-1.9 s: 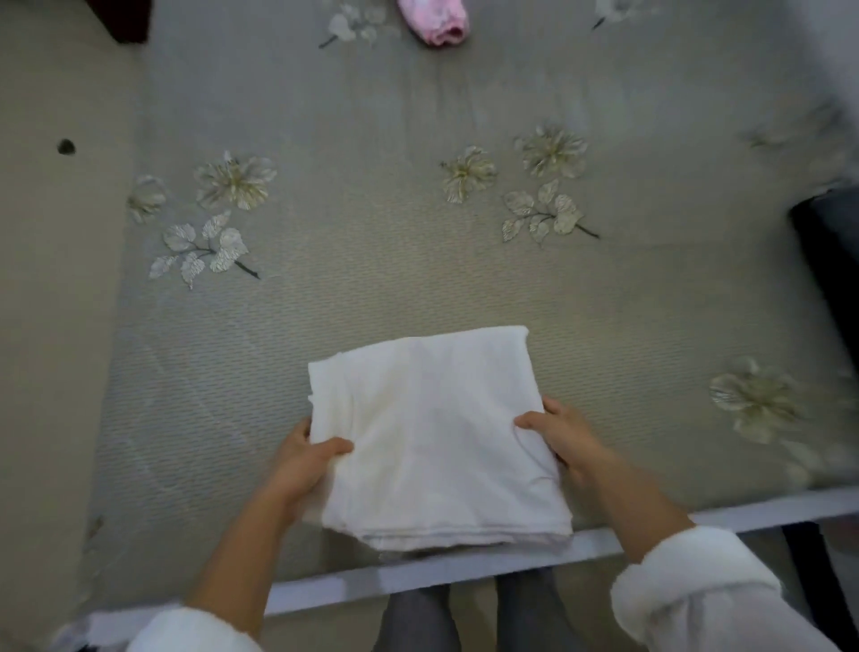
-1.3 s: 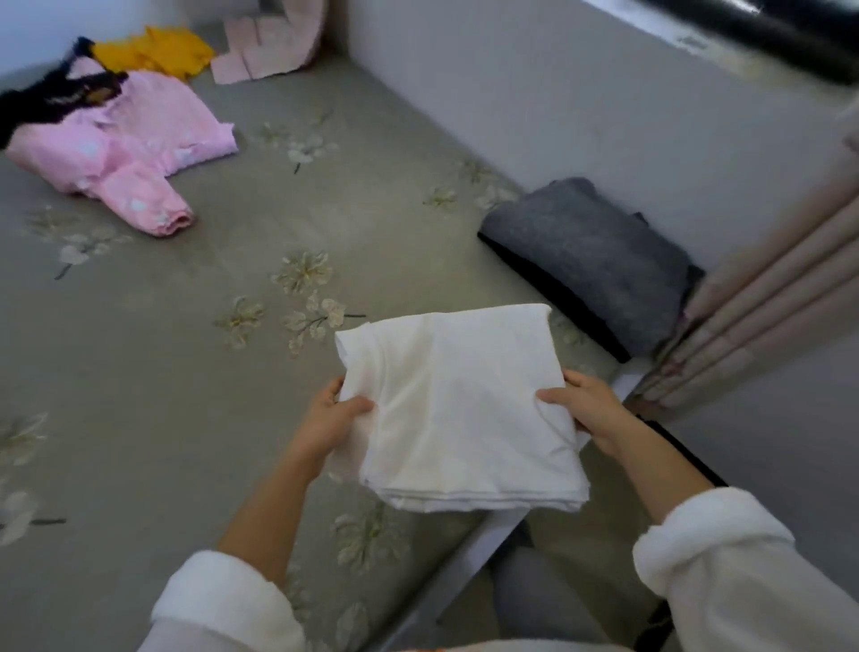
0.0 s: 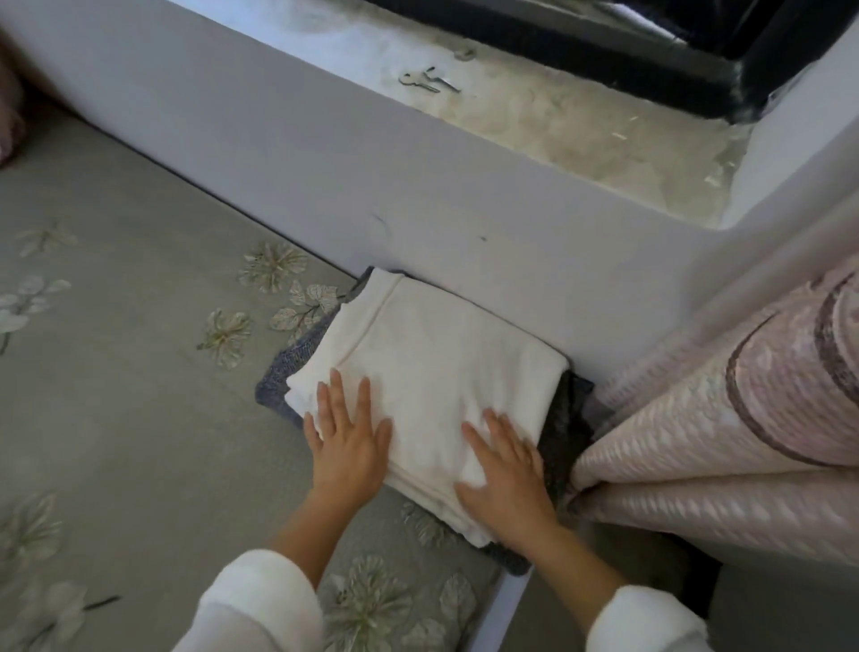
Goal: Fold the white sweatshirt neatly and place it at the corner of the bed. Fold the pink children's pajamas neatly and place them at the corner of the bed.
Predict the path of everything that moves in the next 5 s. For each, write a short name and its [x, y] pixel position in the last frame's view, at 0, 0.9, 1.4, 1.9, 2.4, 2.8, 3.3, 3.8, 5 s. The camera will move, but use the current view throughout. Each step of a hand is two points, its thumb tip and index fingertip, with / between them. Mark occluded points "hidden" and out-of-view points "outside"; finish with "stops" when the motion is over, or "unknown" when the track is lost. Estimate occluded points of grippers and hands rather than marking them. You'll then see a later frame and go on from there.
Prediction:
folded white sweatshirt: [432, 393] [346, 416] stops
left hand: [386, 416]/[362, 376] outside unknown
right hand: [457, 478]/[466, 414] outside outside unknown

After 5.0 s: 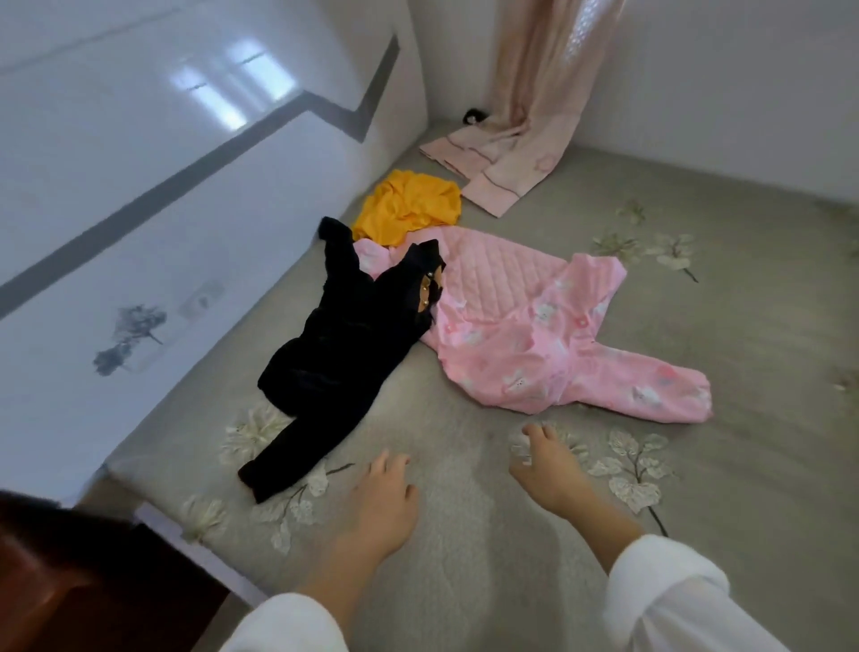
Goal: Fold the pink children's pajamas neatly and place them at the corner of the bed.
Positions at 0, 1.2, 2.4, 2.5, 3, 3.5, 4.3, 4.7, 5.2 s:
pink children's pajama top: [517, 323] [502, 406] [695, 474] [742, 431] [692, 555] [680, 574] [626, 587] [688, 574] [681, 562]
left hand: [411, 475]/[404, 448] [460, 401]/[476, 398] [669, 316]/[677, 311] [754, 266]/[772, 266] [617, 571]/[583, 558] [634, 544]/[641, 550] [647, 541]/[612, 510] [753, 559]/[718, 506] [631, 460]/[585, 444]
right hand: [511, 462]/[524, 429] [531, 439]/[531, 461] outside outside outside outside [785, 637]/outside outside [721, 563]/[754, 531]

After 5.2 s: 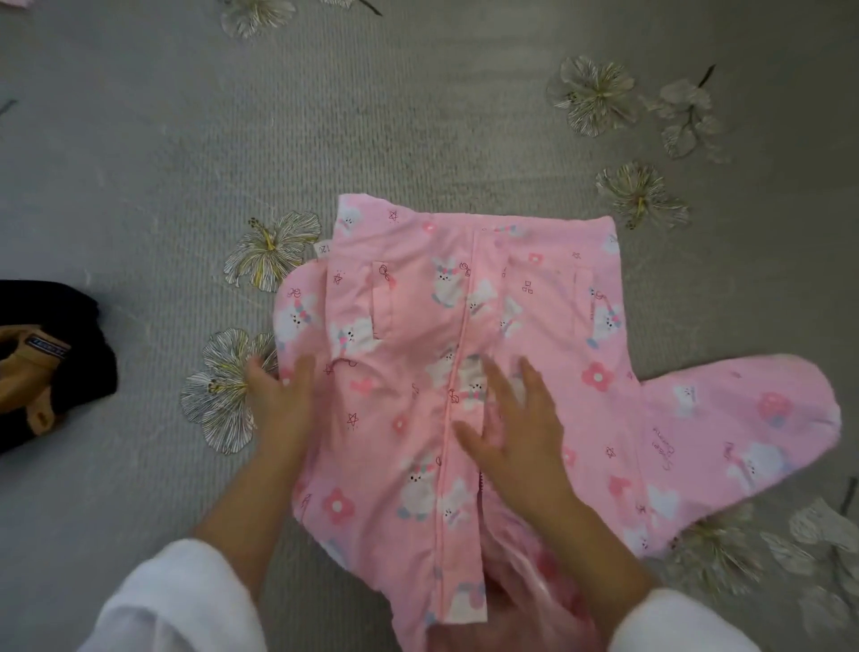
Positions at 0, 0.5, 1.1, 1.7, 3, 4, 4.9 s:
pink children's pajama top: [463, 397] [459, 388] [465, 382] [460, 412] [460, 482] [464, 410] [468, 400]
left hand: [316, 347]/[271, 347] [243, 396]/[153, 400] [437, 424]/[431, 374] [403, 466]/[406, 427] [413, 575]/[364, 483] [519, 470]/[507, 410] [536, 427]/[503, 362]
right hand: [454, 421]/[483, 356] [467, 358]/[490, 346] [482, 389]/[507, 378] [590, 479]/[561, 467] [486, 568]/[529, 475] [539, 426]/[544, 376] [552, 356]/[550, 317]

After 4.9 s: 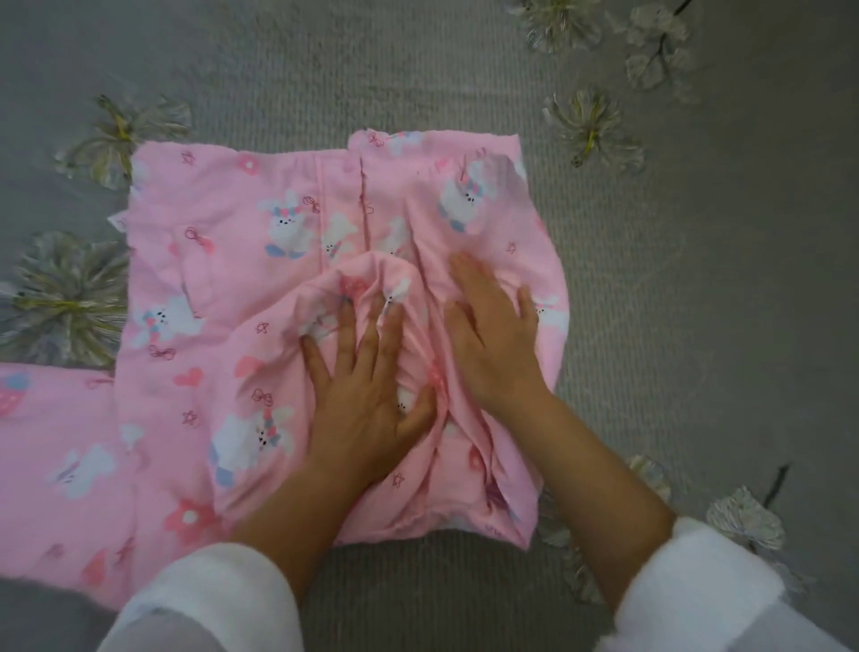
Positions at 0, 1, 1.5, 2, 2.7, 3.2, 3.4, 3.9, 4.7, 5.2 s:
pink children's pajama top: [342, 343] [319, 348] [332, 343] [318, 343] [332, 340] [336, 340] [326, 341] [319, 544] [317, 446] [332, 445]
left hand: [428, 384]/[392, 300] [324, 364]/[337, 316] [15, 478]/outside [246, 312]/[229, 250] [318, 296]/[314, 249] [213, 579]/[274, 451] [236, 507]/[267, 407] [154, 558]/[220, 518] [262, 413]/[248, 337] [186, 415]/[134, 367]
right hand: [449, 295]/[455, 250] [352, 350]/[368, 275] [310, 382]/[342, 287] [312, 378]/[341, 287] [343, 426]/[357, 332] [449, 554]/[410, 436] [424, 489]/[388, 417] [478, 529]/[470, 485] [373, 374]/[368, 319] [422, 369]/[516, 318]

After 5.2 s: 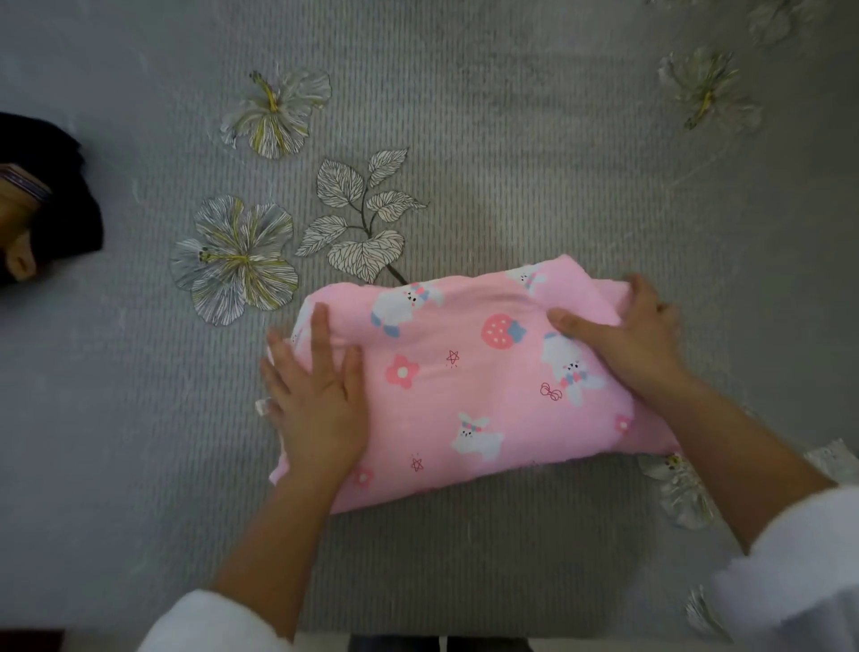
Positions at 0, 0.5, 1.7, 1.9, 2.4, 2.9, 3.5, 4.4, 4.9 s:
pink children's pajama top: [470, 380] [477, 493] outside outside outside outside outside outside outside
left hand: [355, 349]/[311, 309] [328, 476]/[313, 421] unknown
right hand: [549, 319]/[628, 277] [611, 472]/[621, 445] unknown

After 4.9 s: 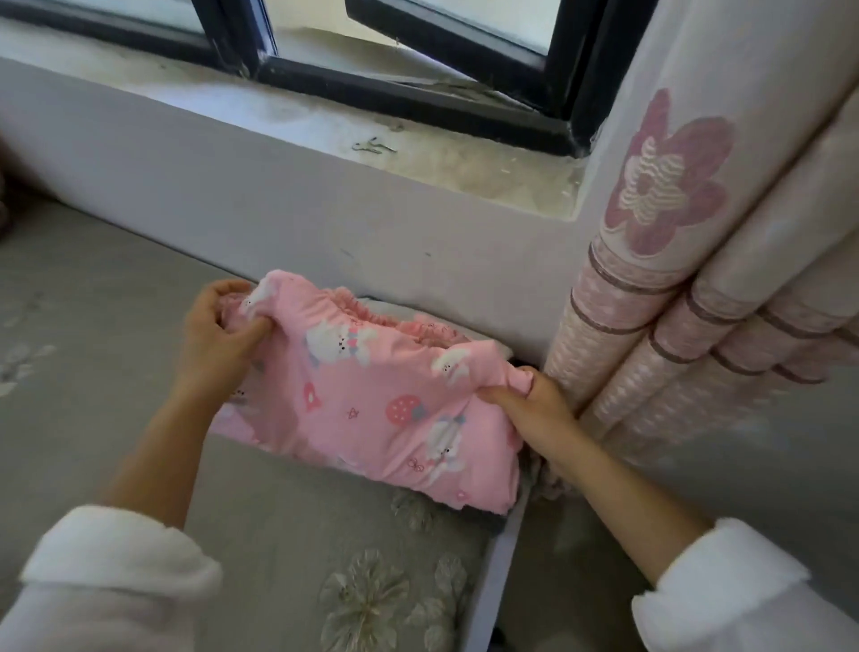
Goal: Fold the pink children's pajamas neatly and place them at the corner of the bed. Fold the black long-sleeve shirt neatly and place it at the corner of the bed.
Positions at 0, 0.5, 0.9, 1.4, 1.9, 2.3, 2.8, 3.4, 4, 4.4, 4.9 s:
pink children's pajama top: [376, 397] [396, 370] [391, 368] [394, 379] [404, 365] [404, 365] hidden hidden hidden hidden hidden
left hand: [272, 315]/[255, 288] [330, 314]/[332, 290] [368, 328]/[357, 304] [376, 343]/[358, 316] [360, 426]/[342, 406] outside unknown
right hand: [478, 390]/[487, 380] [469, 354]/[508, 330] [424, 370]/[420, 334] [423, 377]/[419, 346] [426, 414]/[424, 378] outside unknown

